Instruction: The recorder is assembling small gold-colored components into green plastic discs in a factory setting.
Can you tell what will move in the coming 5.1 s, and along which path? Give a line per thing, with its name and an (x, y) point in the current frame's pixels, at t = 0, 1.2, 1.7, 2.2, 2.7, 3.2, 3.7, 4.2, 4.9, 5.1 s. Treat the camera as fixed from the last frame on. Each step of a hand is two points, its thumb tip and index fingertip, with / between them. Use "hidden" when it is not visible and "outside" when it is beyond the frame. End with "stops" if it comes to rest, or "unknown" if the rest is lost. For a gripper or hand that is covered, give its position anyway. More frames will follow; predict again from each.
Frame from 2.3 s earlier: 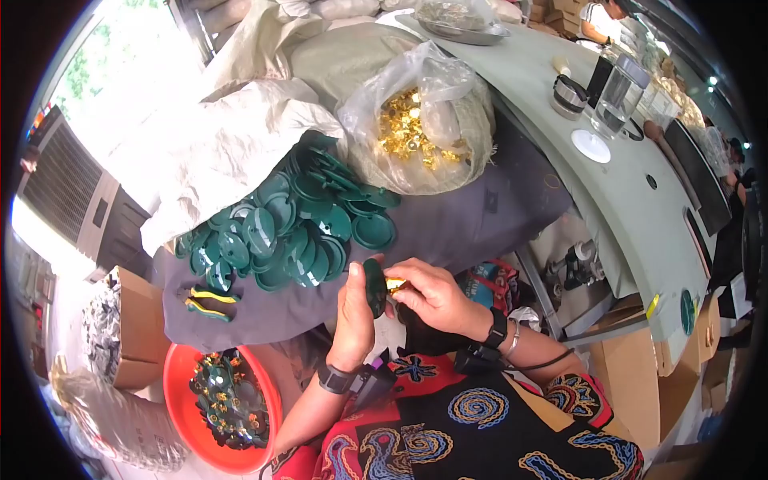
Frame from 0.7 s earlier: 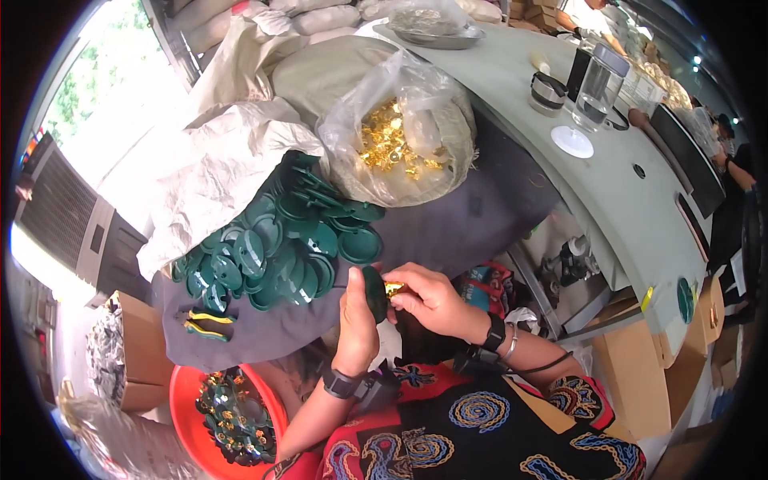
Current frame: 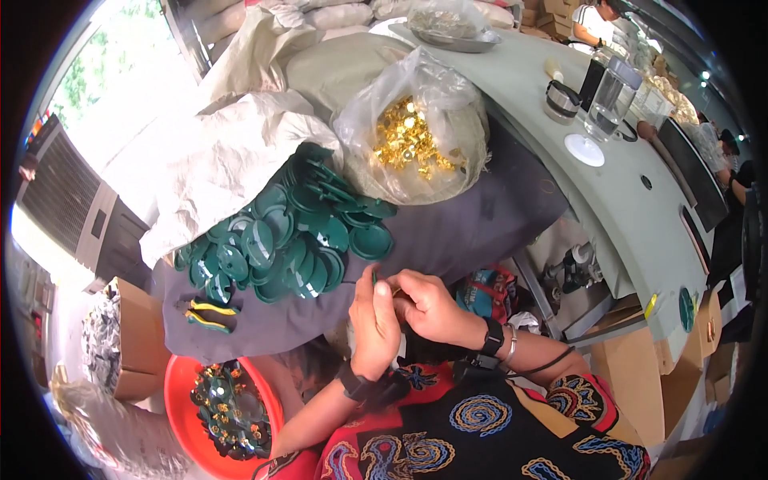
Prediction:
green plastic disc: (374, 281) (347, 303) (342, 298) (337, 304) (312, 314) hidden hidden hidden hidden hidden
small gold component: hidden (362, 311) (356, 311) (354, 312) (328, 332) hidden hidden hidden hidden hidden
left hand: (378, 282)/(379, 269) (348, 314)/(347, 282) (324, 299)/(348, 281) (338, 313)/(336, 281) (311, 322)/(319, 298) outside outside outside (264, 334)/(259, 322) (302, 309)/(294, 297)
right hand: (392, 298)/(386, 287) (357, 314)/(356, 310) (359, 323)/(355, 297) (349, 322)/(345, 303) (354, 281)/(361, 277) (387, 224)/(385, 230) (387, 240)/(386, 235) (379, 245)/(383, 238) (428, 176)/(429, 163) (430, 178)/(428, 167)

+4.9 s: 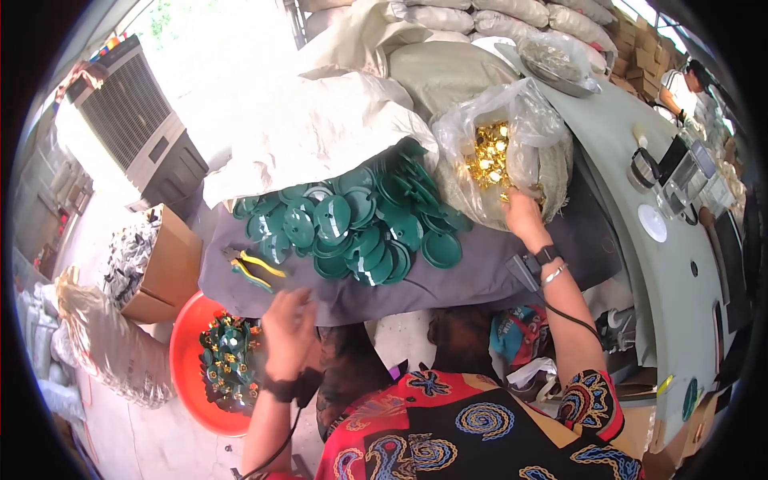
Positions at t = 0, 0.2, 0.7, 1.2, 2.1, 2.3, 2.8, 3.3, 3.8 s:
green plastic disc: (442, 248) (442, 248) (449, 248) (444, 291) (429, 303) (415, 300) (207, 310) hidden hidden
small gold component: hidden hidden (497, 234) (467, 299) (437, 307) (422, 309) (219, 309) hidden hidden
left hand: (311, 304)/(310, 291) (357, 292)/(355, 278) (443, 266)/(440, 262) (441, 298)/(446, 294) (426, 329)/(429, 299) (411, 326)/(415, 301) (211, 321)/(206, 307) (308, 306)/(302, 289) (378, 288)/(370, 278)
right hand: (506, 202)/(510, 190) (507, 204)/(508, 193) (492, 239)/(494, 229) (462, 310)/(465, 289) (436, 303)/(431, 305) (422, 302)/(418, 308) (494, 204)/(497, 202) (501, 181)/(498, 174) (480, 239)/(478, 231)

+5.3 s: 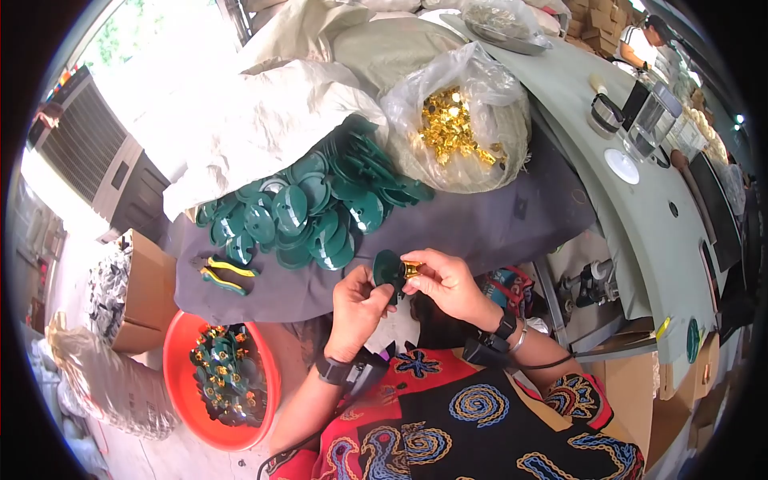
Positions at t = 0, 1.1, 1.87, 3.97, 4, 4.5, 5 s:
green plastic disc: (388, 272) (393, 290) (210, 315) hidden hidden hidden hidden
small gold component: (410, 269) (409, 294) (214, 309) hidden hidden hidden hidden
small gold component: hidden hidden hidden (425, 206) (430, 205) (450, 213) (433, 229)
left hand: (389, 285)/(388, 284) (398, 309)/(385, 315) (228, 329)/(224, 314) (276, 265)/(276, 253) (275, 266)/(275, 253) (308, 263)/(309, 242) (300, 283)/(303, 275)
right hand: (412, 277)/(403, 260) (413, 300)/(409, 284) (418, 219)/(417, 226) (426, 224)/(435, 209) (426, 224)/(434, 209) (449, 224)/(452, 208) (432, 236)/(433, 220)

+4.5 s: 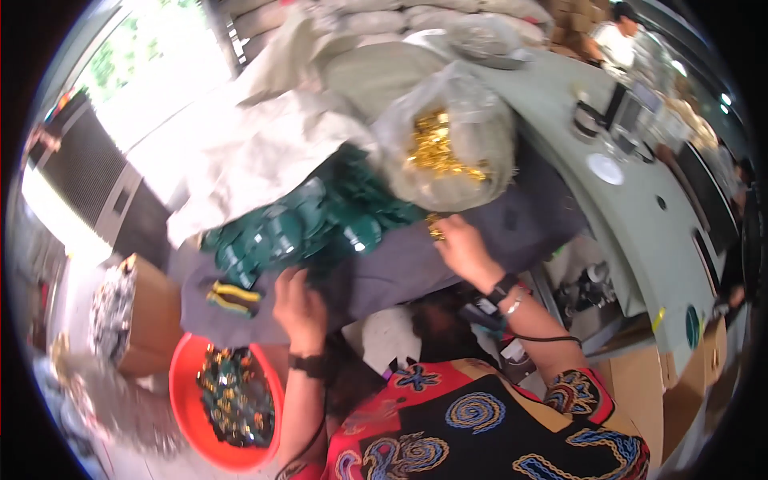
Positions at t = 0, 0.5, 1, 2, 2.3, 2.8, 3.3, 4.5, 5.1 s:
green plastic disc: hidden (307, 306) (352, 312) (364, 334) (255, 354) hidden hidden hidden hidden
small gold component: (437, 234) (421, 250) (375, 298) (374, 323) (262, 343) hidden hidden hidden hidden
green plastic disc: hidden hidden (336, 279) (336, 279) (336, 279) (336, 279) (349, 277) (342, 308) (358, 319)
small gold component: (432, 221) (424, 226) (424, 226) (424, 226) hidden hidden hidden (409, 256) (379, 315)
left hand: (306, 291)/(305, 272) (299, 310)/(301, 303) (345, 307)/(347, 298) (362, 315)/(359, 314) (245, 351)/(247, 344) (281, 331)/(270, 316) (361, 300)/(345, 273) (321, 297)/(331, 271) (345, 306)/(359, 287)
right hand: (437, 244)/(439, 229) (421, 257)/(421, 242) (379, 304)/(366, 292) (372, 325)/(367, 328) (400, 253)/(408, 235) (427, 228)/(437, 215) (427, 241)/(429, 233) (405, 264)/(402, 250) (384, 323)/(376, 306)

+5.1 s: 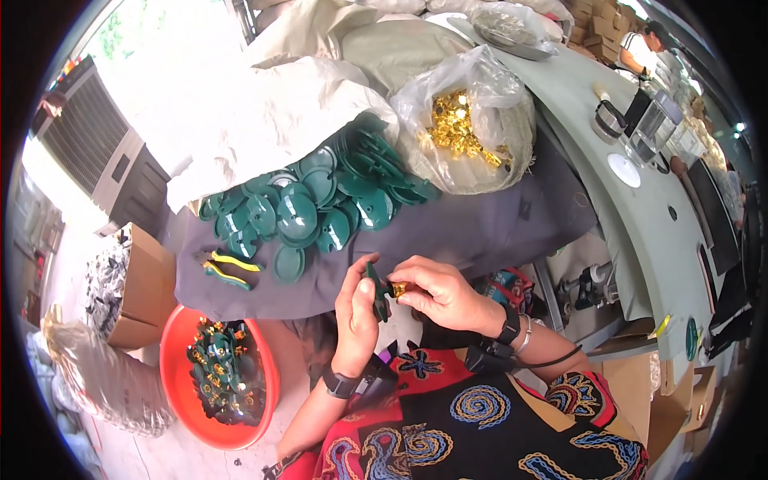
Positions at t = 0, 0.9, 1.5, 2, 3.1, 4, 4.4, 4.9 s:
green plastic disc: (378, 292) (385, 297) (348, 301) hidden hidden hidden hidden hidden
small gold component: (400, 289) (396, 300) (365, 301) hidden hidden hidden hidden hidden
green plastic disc: (289, 262) (289, 262) (289, 262) (289, 262) (350, 276) (376, 288) (192, 328) hidden
small gold component: hidden hidden hidden hidden (407, 243) (389, 295) (197, 319) hidden
left hand: (362, 277)/(375, 258) (380, 291)/(388, 273) (324, 297)/(347, 270) (177, 343)/(166, 342) (353, 286)/(359, 269) (385, 315)/(375, 285) (199, 330)/(198, 321) (271, 279)/(261, 262)
right hand: (400, 298)/(394, 279) (395, 304)/(403, 293) (378, 291)/(380, 286) (464, 152)/(459, 147) (415, 247)/(403, 239) (387, 279)/(384, 295) (450, 172)/(456, 166) (492, 153)/(492, 151)

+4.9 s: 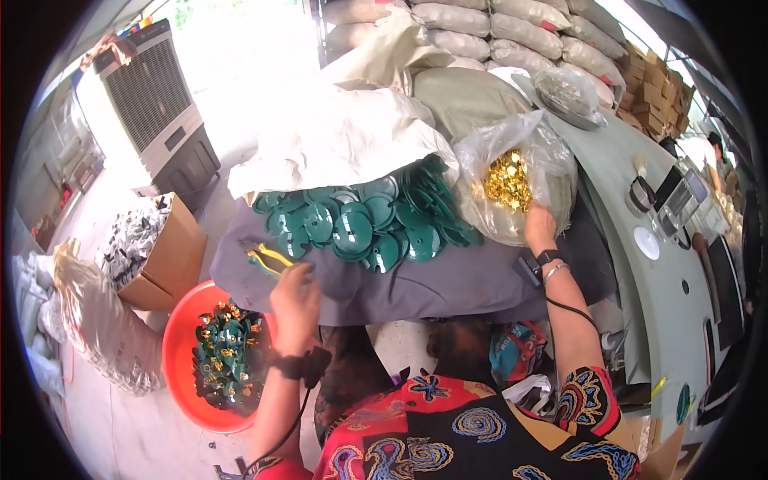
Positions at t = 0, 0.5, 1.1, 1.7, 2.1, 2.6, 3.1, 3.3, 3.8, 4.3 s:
green plastic disc: hidden hidden (403, 292) (414, 309) (395, 308) hidden hidden hidden hidden hidden
small gold component: hidden hidden (450, 289) (431, 310) (404, 311) hidden hidden hidden hidden hidden
green plastic disc: hidden hidden hidden hidden hidden hidden (339, 250) (351, 256) (341, 278) (403, 305)
small gold component: hidden hidden hidden hidden hidden hidden hidden (528, 213) (452, 283) (424, 309)
left hand: (314, 283)/(308, 265) (351, 245)/(347, 207) (408, 303)/(405, 287) (417, 326)/(418, 316) (389, 325)/(396, 318) (209, 299)/(196, 285) (343, 254)/(326, 247) (336, 259)/(328, 248) (333, 291)/(331, 279) (404, 319)/(408, 314)
right hand: (532, 213)/(533, 211) (508, 244)/(510, 241) (450, 296)/(444, 280) (429, 314)/(429, 299) (404, 311)/(400, 316) (525, 215)/(528, 217) (524, 218)/(531, 211) (526, 220)/(534, 212) (453, 289)/(445, 278) (424, 318)/(419, 299)

